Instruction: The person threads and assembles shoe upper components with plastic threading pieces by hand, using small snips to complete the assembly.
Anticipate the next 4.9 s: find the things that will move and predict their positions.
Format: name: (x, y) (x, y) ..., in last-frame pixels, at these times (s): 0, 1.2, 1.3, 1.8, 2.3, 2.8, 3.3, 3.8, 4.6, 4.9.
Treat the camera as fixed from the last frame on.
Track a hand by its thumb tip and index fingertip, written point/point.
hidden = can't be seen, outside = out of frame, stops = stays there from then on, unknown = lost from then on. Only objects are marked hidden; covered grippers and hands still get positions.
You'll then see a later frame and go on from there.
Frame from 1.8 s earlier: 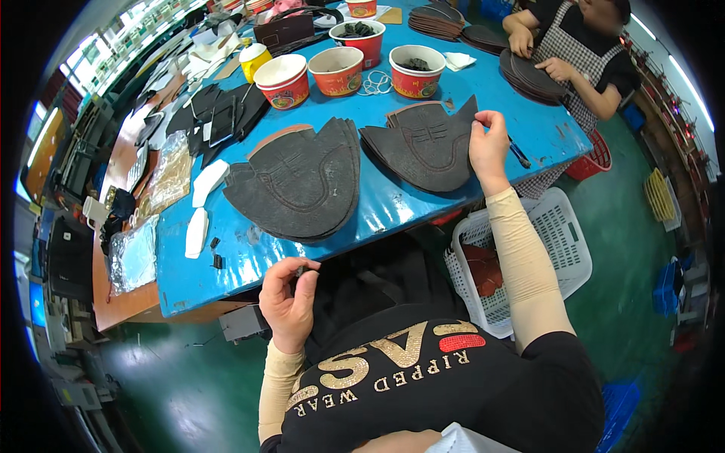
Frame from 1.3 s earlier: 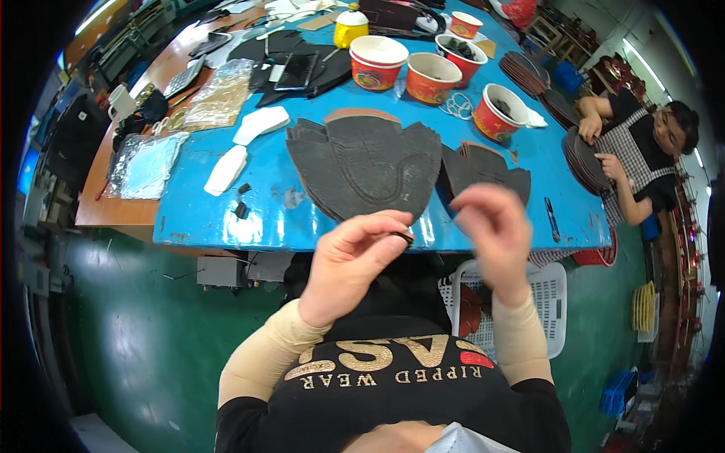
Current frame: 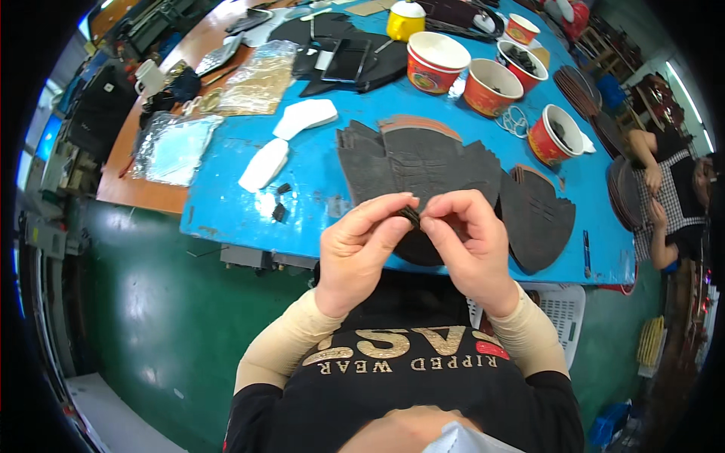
bundle of black plastic strips: (409, 215) hidden hidden hidden hidden (425, 247) hidden hidden hidden hidden
left hand: (399, 223)/(405, 194) (395, 220)/(418, 205) (400, 223)/(419, 206) (416, 209)/(435, 192) (416, 203)/(436, 186) (423, 264)/(427, 233) (416, 270)/(425, 254) (407, 270)/(420, 250) (387, 227)/(404, 216) (397, 217)/(411, 202)
right hand: (427, 223)/(432, 212) (459, 181)/(462, 171) (460, 181)/(462, 170) (457, 184)/(458, 169) (466, 200)/(456, 180) (431, 263)/(438, 245) (425, 261)/(433, 258) (437, 266)/(446, 244) (439, 194)/(440, 180) (438, 195)/(438, 179)

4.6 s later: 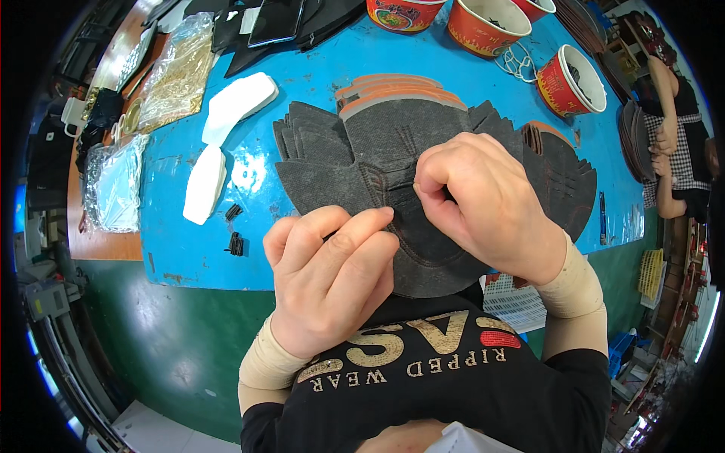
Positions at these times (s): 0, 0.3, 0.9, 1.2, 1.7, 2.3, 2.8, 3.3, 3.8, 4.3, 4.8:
left hand: (365, 249)/(385, 243) (376, 235)/(393, 219) (379, 231)/(392, 216) (372, 225)/(385, 206) (419, 329)/(426, 313) (424, 339)/(446, 338) (384, 280)/(415, 277) (383, 254)/(407, 245) (405, 224)/(439, 213) (410, 216)/(436, 204) (424, 331)/(430, 319)
right hand: (431, 194)/(432, 183) (430, 194)/(428, 180) (435, 216)/(427, 185) (444, 200)/(423, 180) (431, 328)/(440, 309) (444, 341)/(461, 306) (466, 183)/(482, 175) (463, 180)/(475, 170) (476, 175)/(474, 161) (472, 197)/(459, 174) (438, 323)/(439, 310)

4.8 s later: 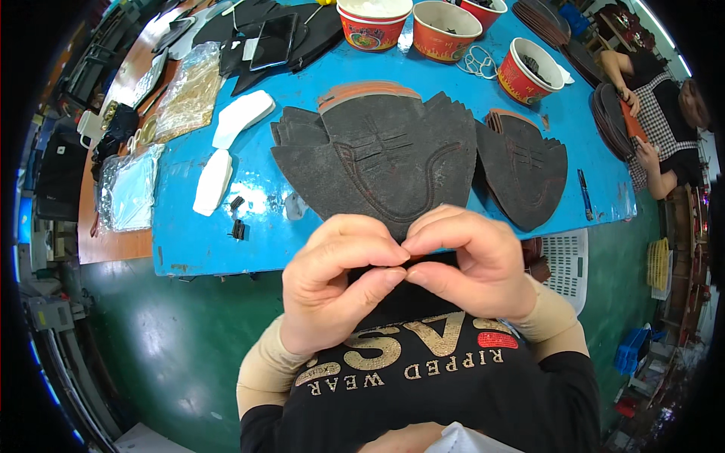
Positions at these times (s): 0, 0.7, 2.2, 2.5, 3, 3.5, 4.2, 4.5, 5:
small blue-handled snips: (585, 195) (585, 195) (585, 195) (583, 191) (581, 188) (467, 177) (426, 175) (425, 174) (459, 157)
bundle of black plastic strips: (404, 260) (389, 261) hidden hidden hidden hidden hidden hidden hidden
left hand: (399, 278)/(398, 257) (385, 268)/(395, 240) (355, 196)/(369, 179) (362, 193)/(369, 174) (351, 186)/(361, 168) (357, 190)/(367, 172) (364, 198)/(371, 175) (359, 195)/(368, 179) (355, 193)/(367, 177)
right hand: (411, 269)/(406, 248) (399, 268)/(411, 241) (395, 151)/(392, 138) (567, 146)/(575, 143) (583, 192)/(589, 185) (477, 157)/(445, 166) (416, 159)/(413, 187) (415, 153)/(411, 184) (453, 152)/(430, 166)

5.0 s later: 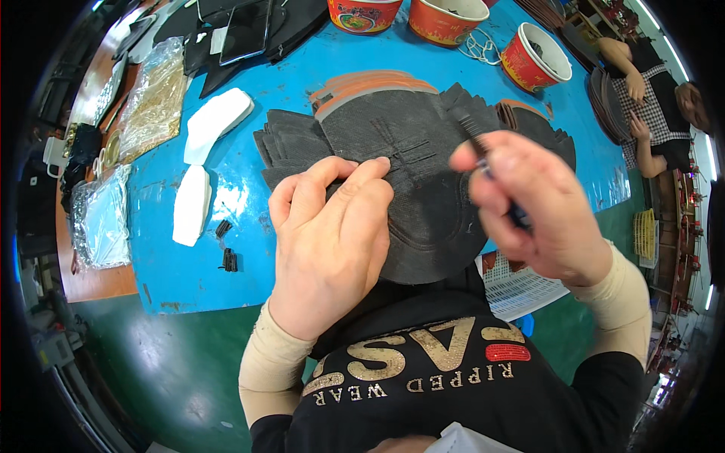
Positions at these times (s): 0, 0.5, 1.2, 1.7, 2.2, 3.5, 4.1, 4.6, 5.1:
small blue-handled snips: (489, 170) (430, 117) (568, 151) (530, 263) (542, 265) hidden (581, 181) stops
bundle of black plastic strips: hidden hidden hidden hidden hidden (301, 255) (271, 214) stops
bundle of black plastic strips: (230, 260) (230, 260) (230, 260) (230, 260) (230, 260) (230, 260) (230, 260) (227, 258) (254, 305)
left hand: (364, 212)/(381, 195) (361, 203)/(378, 185) (347, 201)/(365, 185) (329, 185)/(349, 170) (354, 189)/(375, 171) (292, 262)/(283, 230) (213, 240)/(201, 222) (243, 260)/(224, 243) (260, 299)/(263, 299)
right hand: (489, 170)/(456, 181) (411, 141)/(410, 101) (536, 182)/(531, 161) (521, 274)/(521, 270) (526, 263)/(523, 261) (570, 182)/(581, 184) (516, 239)/(522, 247) (488, 264)/(490, 269) (284, 296)/(266, 284)

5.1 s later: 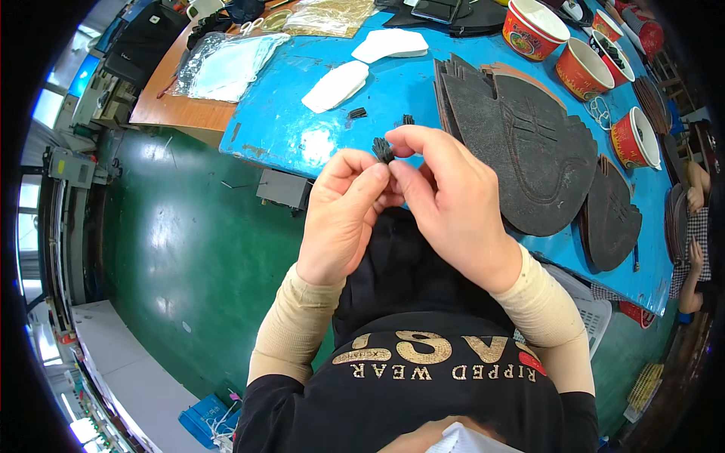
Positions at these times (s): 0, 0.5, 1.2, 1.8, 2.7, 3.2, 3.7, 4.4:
bundle of black plastic strips: (383, 149) (379, 146) (377, 174) (389, 170) (401, 138) stops
small bundle of black plastic strips: (357, 113) (357, 113) (357, 113) (357, 113) (352, 109) (504, 200) (528, 234) hidden
left hand: (372, 165)/(376, 166) (354, 151)/(367, 147) (361, 168)/(371, 148) (383, 169)/(384, 147) (350, 118)/(351, 104) (498, 208)/(498, 184) (523, 249)/(542, 215) (497, 201)/(522, 186)
right hand: (401, 170)/(401, 144) (404, 149)/(394, 142) (400, 189)/(398, 172) (483, 214)/(495, 198) (390, 266)/(382, 259) (518, 214)/(539, 196) (535, 244)/(560, 221) (560, 172)/(576, 156)

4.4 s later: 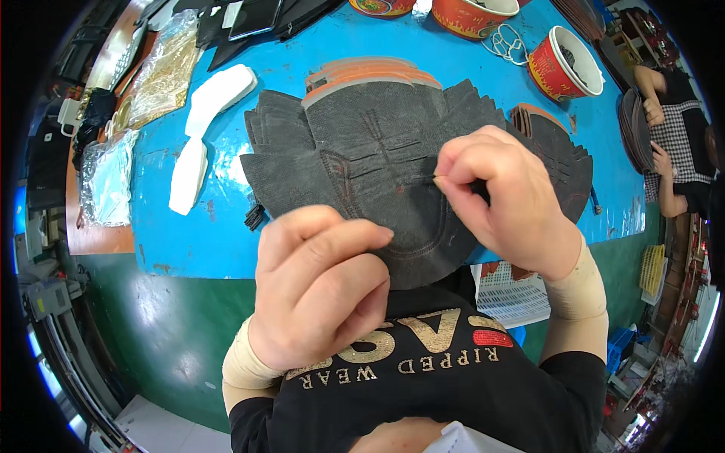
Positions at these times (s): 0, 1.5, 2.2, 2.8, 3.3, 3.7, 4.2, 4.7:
thin black plastic strip: hidden hidden hidden hidden hidden hidden (398, 184) (381, 196)
left hand: (362, 269)/(374, 265) (375, 220)/(395, 211) (396, 337)/(397, 329) (392, 345)/(402, 328) (405, 338)/(405, 324) (396, 338)/(408, 322) (350, 272)/(364, 259) (352, 280)/(369, 245)
right hand: (450, 182)/(460, 169) (451, 197)/(440, 174) (402, 323)/(416, 294) (404, 329)/(422, 285) (409, 321)/(424, 284) (411, 334)/(440, 287) (427, 189)/(451, 172) (409, 196)/(423, 191)

